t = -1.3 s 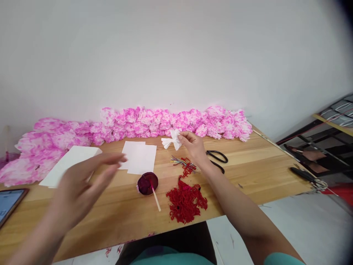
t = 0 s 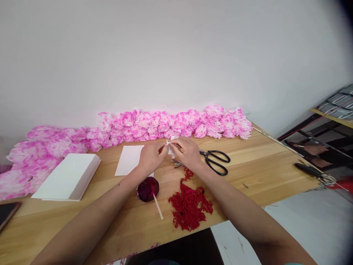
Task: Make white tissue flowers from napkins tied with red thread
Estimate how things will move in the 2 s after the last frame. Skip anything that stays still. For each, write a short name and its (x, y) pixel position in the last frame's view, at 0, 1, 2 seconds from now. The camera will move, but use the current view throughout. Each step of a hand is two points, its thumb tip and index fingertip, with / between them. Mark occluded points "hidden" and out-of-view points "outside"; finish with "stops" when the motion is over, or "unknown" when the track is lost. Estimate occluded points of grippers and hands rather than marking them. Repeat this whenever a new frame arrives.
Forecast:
white tissue flower: (172, 146) (171, 144) (169, 140)
right hand: (171, 144)/(169, 145) (177, 138)/(176, 141) (176, 140)/(174, 140)

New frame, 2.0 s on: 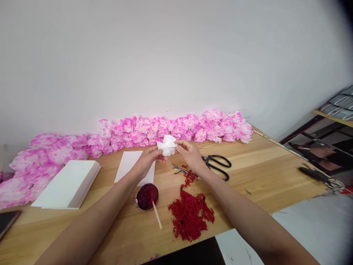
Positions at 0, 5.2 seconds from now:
white tissue flower: (168, 145) (149, 143)
right hand: (175, 145)/(173, 145) (155, 145)/(155, 146)

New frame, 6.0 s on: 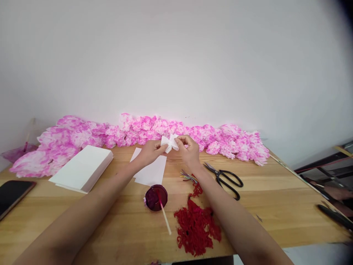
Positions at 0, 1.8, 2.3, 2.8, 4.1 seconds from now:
white tissue flower: (170, 143) (172, 134) (172, 135) (184, 126) (187, 125)
left hand: (169, 146)/(163, 153) (168, 139)/(173, 147) (170, 138)/(178, 146) (184, 133)/(187, 134) (186, 130)/(182, 129)
right hand: (175, 139)/(175, 142) (192, 153)/(203, 166) (175, 143)/(175, 141) (189, 131)/(183, 132) (192, 133)/(184, 130)

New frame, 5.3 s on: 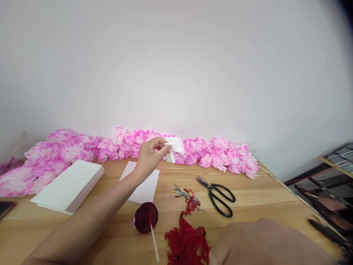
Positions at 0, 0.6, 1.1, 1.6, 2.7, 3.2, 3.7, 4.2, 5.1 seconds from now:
white tissue flower: (174, 148) (172, 147) (173, 153) (175, 150) (175, 148) (173, 145) (172, 146) (175, 153) (175, 156)
left hand: (170, 145)/(168, 148) (169, 145)/(168, 148) (173, 147)/(172, 148) (173, 149)/(174, 149) (170, 148)/(172, 138) (170, 146)/(169, 140) (166, 144)/(167, 145) (171, 150)/(171, 153) (175, 152)/(173, 155)

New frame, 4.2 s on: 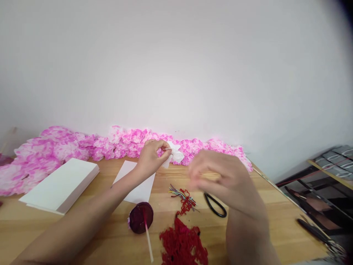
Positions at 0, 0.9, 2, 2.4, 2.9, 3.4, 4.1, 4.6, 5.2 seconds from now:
left hand: (168, 150)/(168, 153) (173, 152)/(171, 155) (171, 151)/(170, 147) (169, 150)/(169, 144) (170, 151)/(170, 144) (170, 151)/(171, 144) (173, 152)/(173, 144) (167, 146)/(167, 142) (171, 150)/(172, 150)
right hand: (184, 181)/(190, 182) (174, 150)/(172, 147) (176, 149)/(177, 151) (178, 148)/(176, 148) (174, 150)/(179, 154) (176, 150)/(178, 152) (174, 149)/(177, 153) (177, 148)/(178, 152) (179, 143)/(177, 155)

